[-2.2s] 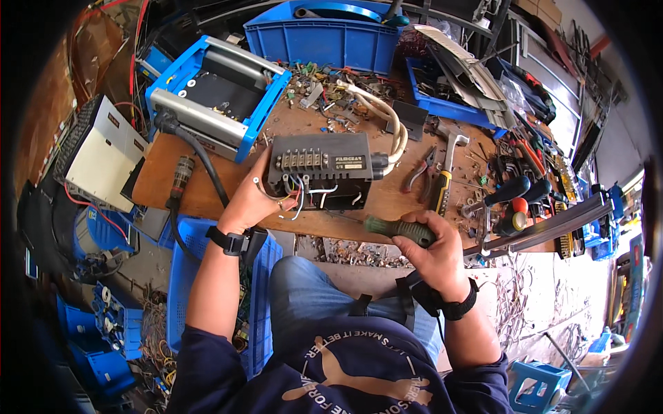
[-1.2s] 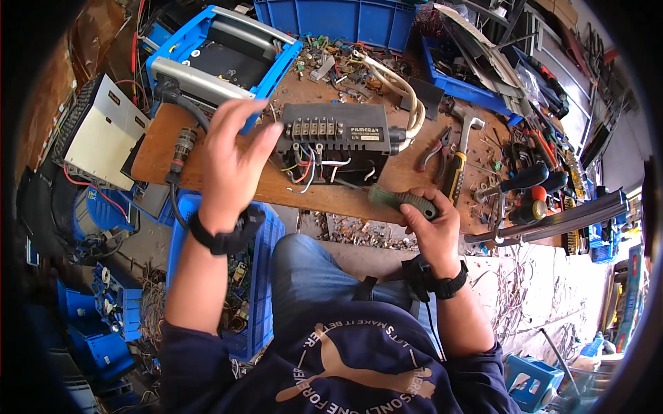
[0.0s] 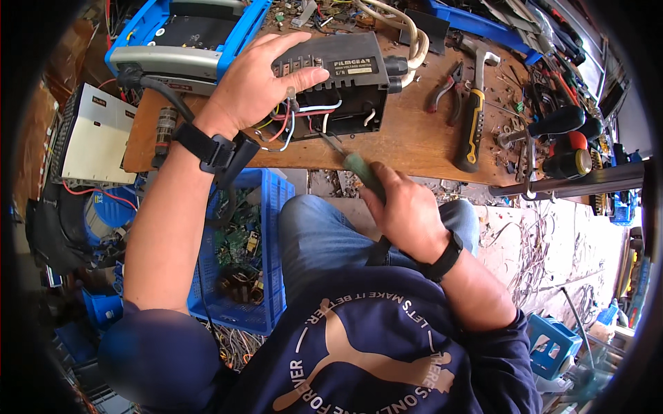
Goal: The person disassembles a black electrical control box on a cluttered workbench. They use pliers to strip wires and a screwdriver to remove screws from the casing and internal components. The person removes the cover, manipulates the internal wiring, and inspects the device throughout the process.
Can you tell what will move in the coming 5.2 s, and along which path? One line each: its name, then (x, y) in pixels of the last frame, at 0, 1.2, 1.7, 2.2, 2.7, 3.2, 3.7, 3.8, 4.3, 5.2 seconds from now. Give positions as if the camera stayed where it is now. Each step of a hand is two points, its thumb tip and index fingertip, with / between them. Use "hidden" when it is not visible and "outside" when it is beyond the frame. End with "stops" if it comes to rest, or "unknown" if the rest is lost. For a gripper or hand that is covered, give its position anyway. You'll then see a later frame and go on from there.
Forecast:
black electrical control box: (327, 83) (331, 82) (328, 81) (322, 88) (321, 88) (315, 90) (317, 90) (315, 90) (314, 90) (311, 95)
green-handled screwdriver: (358, 167) (371, 187) (350, 192) (349, 196) (369, 186) (368, 201) (362, 202) (359, 206) (366, 193) (363, 201)
left hand: (323, 77)/(306, 36) (329, 75)/(301, 38) (327, 71)/(287, 42) (316, 63)/(271, 51) (297, 111)/(266, 58) (300, 98)/(253, 67) (303, 128)/(263, 71) (291, 139)/(261, 73) (277, 133)/(259, 71) (280, 138)/(256, 74)
right hand: (368, 195)/(379, 169) (379, 217)/(386, 182) (361, 225)/(368, 194) (361, 209)/(354, 210) (380, 207)/(370, 211) (379, 227)/(370, 224) (369, 226)/(363, 219) (368, 229)/(361, 220) (377, 219)/(376, 203) (370, 224)/(366, 219)

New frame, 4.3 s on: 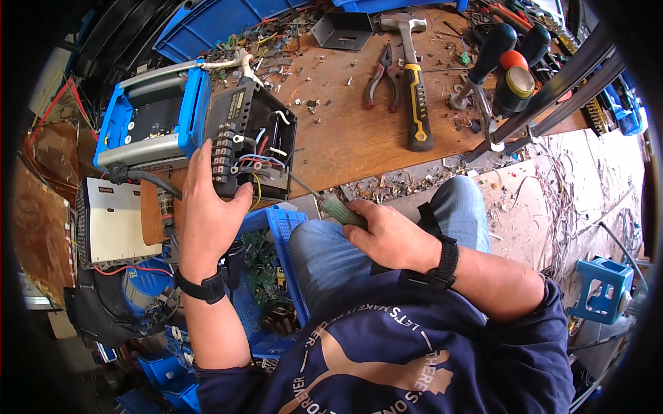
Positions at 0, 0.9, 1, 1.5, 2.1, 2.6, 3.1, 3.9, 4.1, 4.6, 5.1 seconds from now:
green-handled screwdriver: (335, 208) (336, 215) (335, 219) (331, 221) (324, 227) (331, 218) (334, 225) (338, 202) (340, 193) stops
right hand: (349, 229)/(351, 213) (344, 235)/(347, 231) (345, 238)/(348, 228) (340, 242)/(345, 225) (321, 249)/(334, 228) (335, 244)/(344, 221) (341, 248)/(344, 223) (355, 225)/(356, 197) (355, 218)/(356, 188) (361, 212)/(360, 180) (362, 203)/(365, 188)

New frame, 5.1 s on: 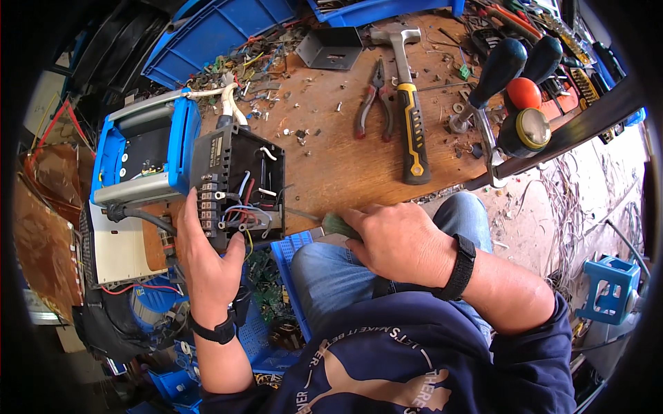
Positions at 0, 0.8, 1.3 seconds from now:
right hand: (357, 241)/(360, 223) (355, 241)/(356, 225) (350, 262)/(348, 229)

